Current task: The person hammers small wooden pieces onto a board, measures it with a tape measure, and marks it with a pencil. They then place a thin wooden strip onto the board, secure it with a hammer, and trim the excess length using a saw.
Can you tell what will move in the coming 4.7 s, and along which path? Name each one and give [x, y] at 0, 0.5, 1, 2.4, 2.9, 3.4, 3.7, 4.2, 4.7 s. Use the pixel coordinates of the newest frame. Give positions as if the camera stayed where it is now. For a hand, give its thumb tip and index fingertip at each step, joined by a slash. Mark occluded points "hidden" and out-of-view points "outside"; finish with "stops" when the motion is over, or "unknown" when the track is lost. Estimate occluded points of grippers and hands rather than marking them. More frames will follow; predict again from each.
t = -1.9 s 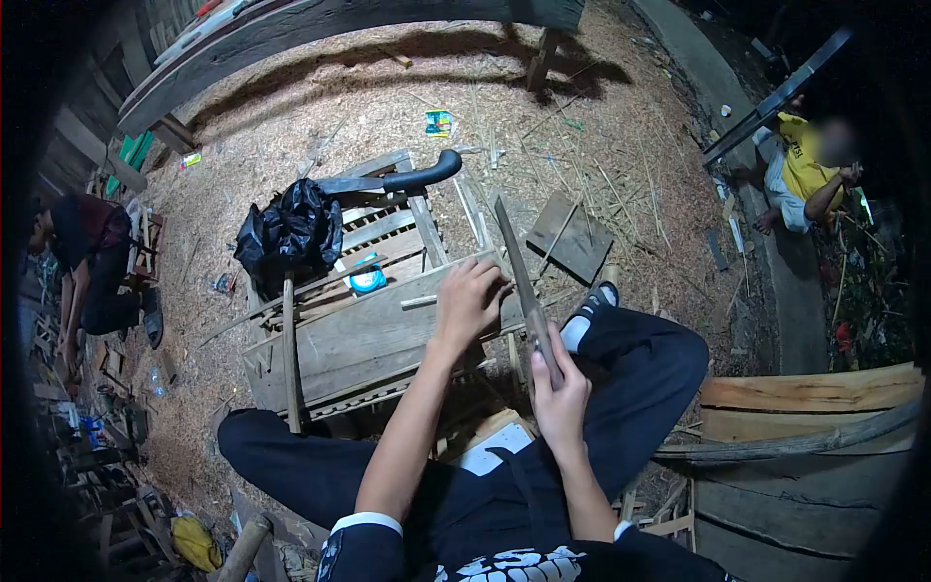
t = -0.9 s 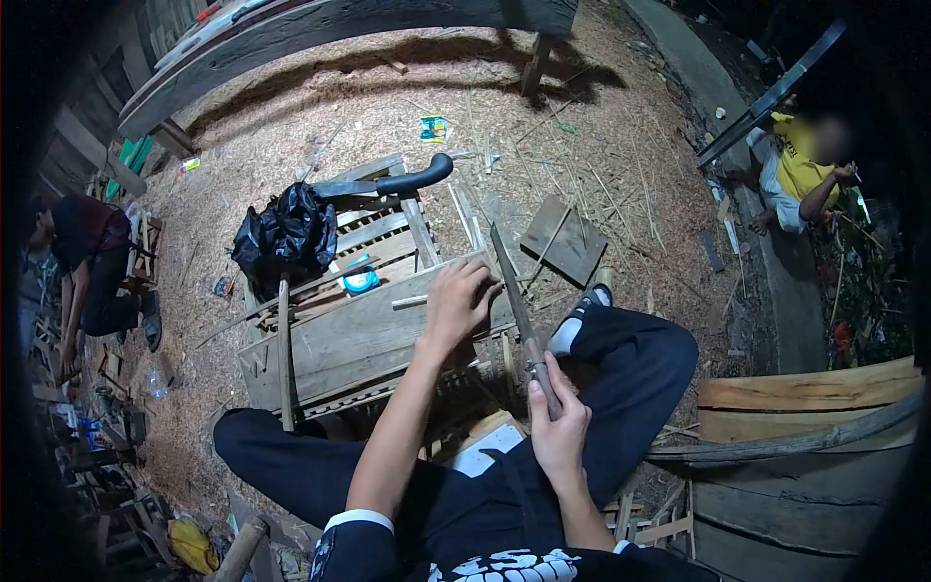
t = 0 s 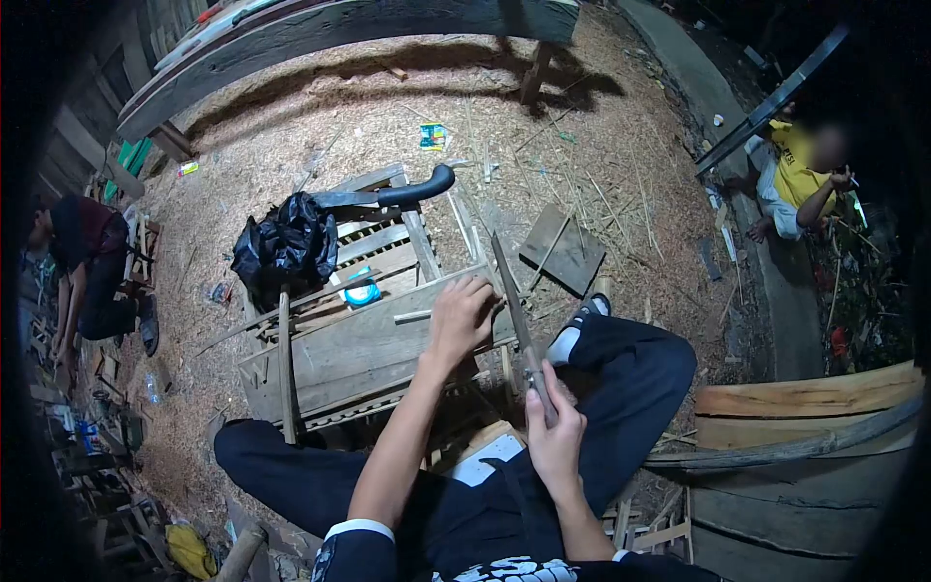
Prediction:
narrow hand saw with wooden handle: [524, 338] [517, 308] [525, 340] [524, 340] [518, 315] [524, 334] [526, 337] [520, 317] [524, 333]
right hand: [531, 387]/[544, 358] [524, 352]/[537, 328] [534, 382]/[548, 353] [534, 389]/[547, 357] [529, 370]/[540, 346] [536, 380]/[546, 348] [539, 378]/[549, 347] [531, 358]/[537, 333] [535, 381]/[541, 356]

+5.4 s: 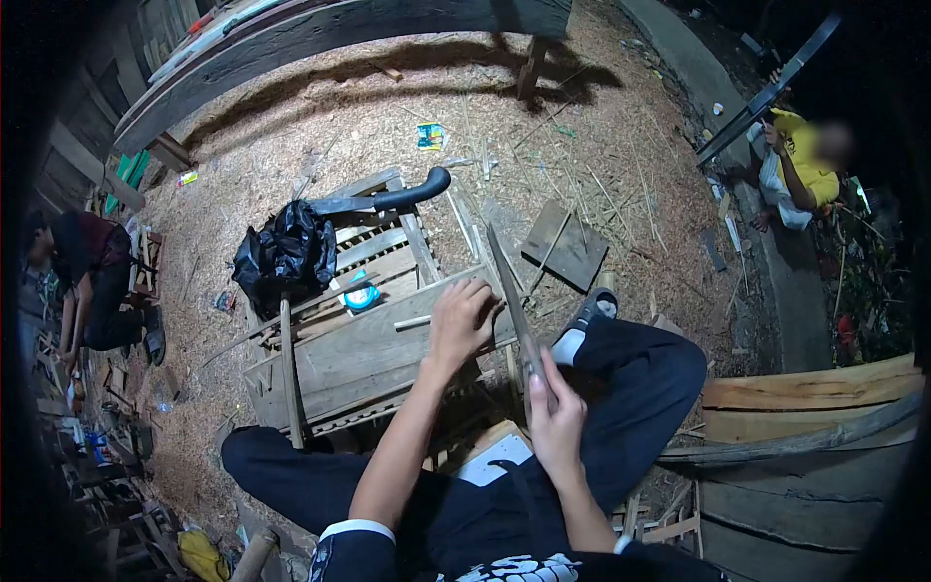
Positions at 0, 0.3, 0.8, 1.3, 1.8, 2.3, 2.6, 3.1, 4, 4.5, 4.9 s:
narrow hand saw with wooden handle: [522, 330] [526, 338] [523, 327] [523, 331] [529, 349] [520, 321] [522, 332] [520, 326] [521, 317] [529, 340] [531, 345]
right hand: [535, 373]/[543, 349] [538, 382]/[548, 353] [543, 375]/[557, 348] [539, 381]/[544, 355] [544, 398]/[550, 372] [531, 368]/[538, 341] [534, 377]/[539, 352] [531, 373]/[539, 347] [535, 369]/[541, 345] [546, 383]/[550, 358] [547, 396]/[553, 371]

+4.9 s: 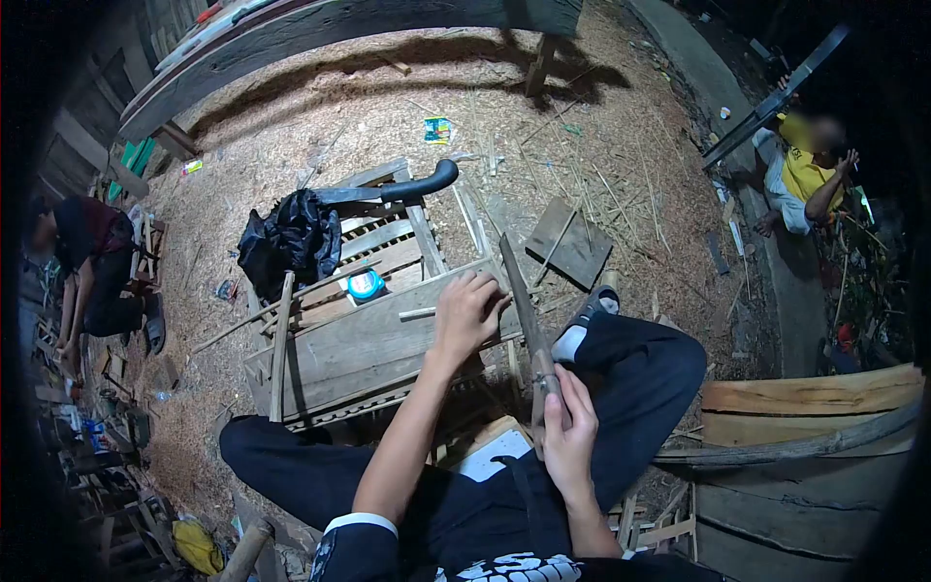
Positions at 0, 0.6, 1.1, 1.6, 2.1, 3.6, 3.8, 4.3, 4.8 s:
narrow hand saw with wooden handle: [535, 339] [535, 341] [524, 315] [536, 352] [527, 326] [526, 312] [530, 329] [531, 340] [534, 340]
right hand: [551, 390]/[557, 366] [548, 386]/[552, 361] [535, 366]/[542, 340] [547, 400]/[555, 374] [537, 379]/[547, 351] [538, 351]/[542, 326] [541, 364]/[545, 338] [544, 384]/[550, 357] [548, 385]/[554, 360]

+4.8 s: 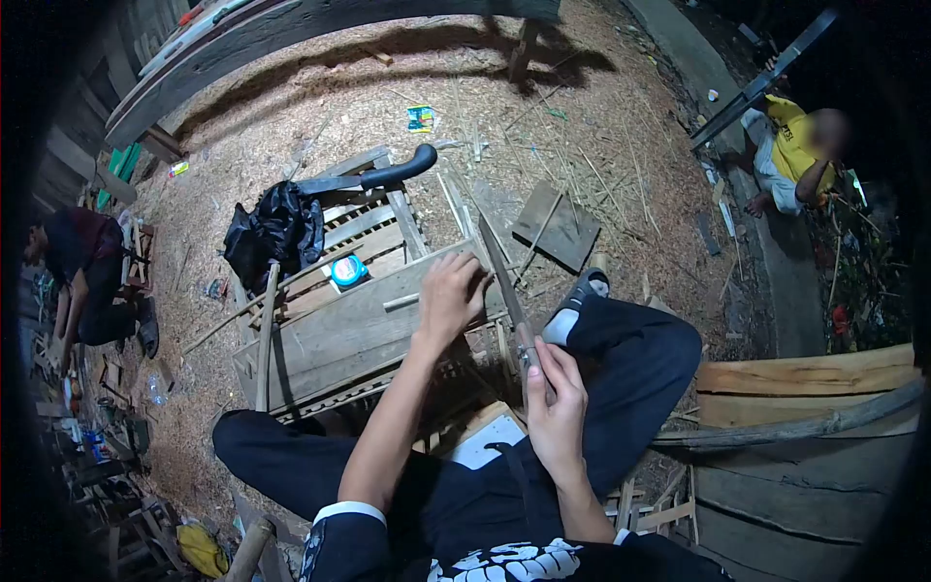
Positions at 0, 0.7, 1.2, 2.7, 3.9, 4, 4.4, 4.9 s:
narrow hand saw with wooden handle: [518, 319] [527, 333] [513, 308] [528, 336] [525, 332] [511, 296] [514, 310] [515, 308]
right hand: [534, 365]/[540, 339] [545, 373]/[549, 348] [526, 350]/[532, 323] [542, 378]/[547, 347] [537, 369]/[542, 340] [525, 338]/[529, 310] [530, 359]/[535, 330] [531, 351]/[536, 324]

